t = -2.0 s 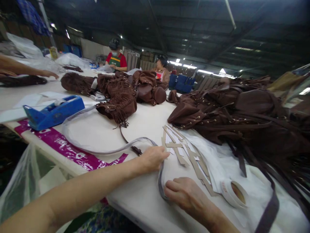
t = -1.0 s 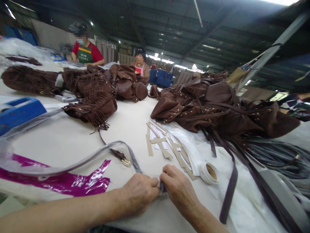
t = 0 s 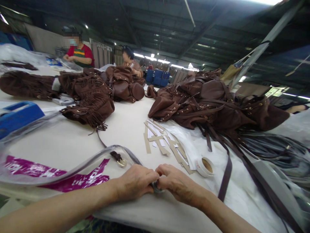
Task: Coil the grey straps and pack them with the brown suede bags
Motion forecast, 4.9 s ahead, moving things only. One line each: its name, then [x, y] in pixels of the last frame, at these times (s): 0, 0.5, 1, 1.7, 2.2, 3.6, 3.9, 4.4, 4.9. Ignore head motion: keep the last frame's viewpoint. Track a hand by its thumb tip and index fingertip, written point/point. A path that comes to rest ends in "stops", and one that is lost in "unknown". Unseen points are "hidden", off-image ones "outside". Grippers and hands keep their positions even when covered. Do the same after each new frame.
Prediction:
grey plastic-wrapped strap: [48, 181] [46, 175] [91, 183] [102, 178] [111, 168] [72, 178] [68, 178] [76, 175] [77, 173]
left hand: [153, 190]/[154, 183] [155, 190]/[159, 188] [157, 189]/[157, 189] [157, 189]/[157, 185] [157, 184]/[161, 185] [165, 183]/[166, 184] [158, 186]/[162, 182] [159, 186]/[163, 184] [160, 181]/[161, 183]
right hand: [163, 186]/[159, 193] [160, 189]/[160, 192] [166, 189]/[165, 192] [165, 187]/[164, 190] [168, 184]/[168, 189] [173, 184]/[166, 181] [168, 184]/[167, 187] [171, 184]/[169, 184] [174, 181]/[167, 180]

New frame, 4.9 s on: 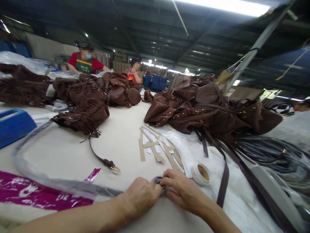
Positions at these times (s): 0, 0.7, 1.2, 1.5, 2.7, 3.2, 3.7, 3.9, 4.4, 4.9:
grey plastic-wrapped strap: [63, 185] [57, 186] [61, 187] [72, 194] hidden hidden hidden [79, 157] [78, 159] [77, 177]
left hand: [153, 192]/[154, 194] [152, 197]/[157, 194] [154, 204]/[161, 188] [160, 228]/[163, 227] unknown
right hand: [168, 192]/[160, 190] [162, 188]/[159, 194] [158, 177]/[160, 186] [157, 176]/[159, 184] unknown

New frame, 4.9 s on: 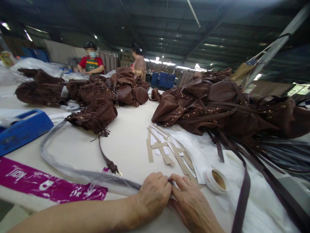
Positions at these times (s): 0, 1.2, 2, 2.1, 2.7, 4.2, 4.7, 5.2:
grey plastic-wrapped strap: [87, 175] [101, 173] [108, 172] [108, 172] [103, 179] hidden hidden [121, 183]
left hand: [168, 192]/[167, 192] [159, 203]/[159, 201] [161, 203]/[162, 199] [162, 203]/[163, 200] [159, 200]/[160, 194] unknown

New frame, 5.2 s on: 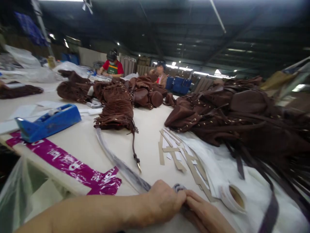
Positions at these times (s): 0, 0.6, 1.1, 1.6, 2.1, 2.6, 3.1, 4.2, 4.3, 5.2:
grey plastic-wrapped strap: [133, 179] [130, 174] [141, 182] [141, 184] [177, 195] [180, 201] [182, 204] [183, 204] [182, 205] [182, 200]
left hand: [179, 208]/[183, 199] [173, 200]/[174, 203] [182, 210]/[180, 207] [179, 208]/[179, 204] [169, 200]/[173, 199] [171, 212]/[178, 206] [160, 213]/[181, 206] [177, 231]/[181, 217] [180, 227]/[180, 212] [177, 217]/[178, 216]
right hand: [186, 212]/[176, 206] [179, 205]/[177, 204] [185, 209]/[178, 208] [182, 210]/[173, 203] [185, 211]/[181, 214] [190, 214]/[182, 219] [189, 213]/[190, 226] [187, 225]/[181, 222] [189, 226]/[185, 229] [186, 219]/[184, 227]

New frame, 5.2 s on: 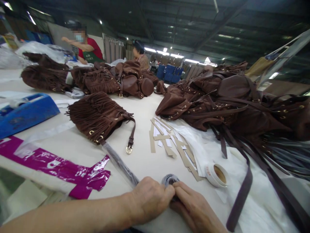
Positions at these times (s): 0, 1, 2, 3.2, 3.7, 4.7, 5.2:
grey plastic-wrapped strap: [170, 183] [163, 183] [160, 176] [154, 167] [152, 168] [148, 166] [145, 152]
left hand: [165, 199]/[166, 198] [153, 185]/[160, 184] [151, 178]/[159, 174] [151, 183]/[153, 181] [143, 174]/[145, 174] [139, 171]/[142, 171] [138, 160]/[141, 159]
right hand: [173, 199]/[172, 206] [171, 197]/[167, 201] [163, 187]/[158, 186] [159, 181]/[152, 180] [158, 179]/[151, 182] [154, 175]/[145, 174] [150, 164]/[149, 159]

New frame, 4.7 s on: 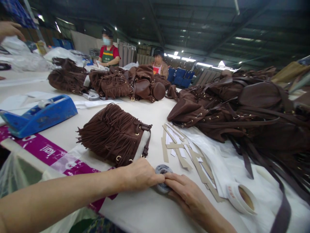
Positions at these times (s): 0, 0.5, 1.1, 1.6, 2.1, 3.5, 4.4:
grey plastic-wrapped strap: [163, 177] [161, 161] [155, 148] [147, 144] [143, 138] [138, 135] [139, 138]
left hand: [154, 181]/[157, 181] [154, 170]/[157, 169] [154, 154]/[154, 156] [148, 144]/[145, 149] [140, 136]/[144, 139] [135, 130]/[138, 136] [136, 134]/[138, 139]
right hand: [171, 189]/[161, 185] [167, 176]/[164, 169] [156, 151]/[155, 151] [148, 145]/[150, 151] [147, 145]/[143, 142] [170, 157]/[166, 156] [165, 158]/[165, 152]

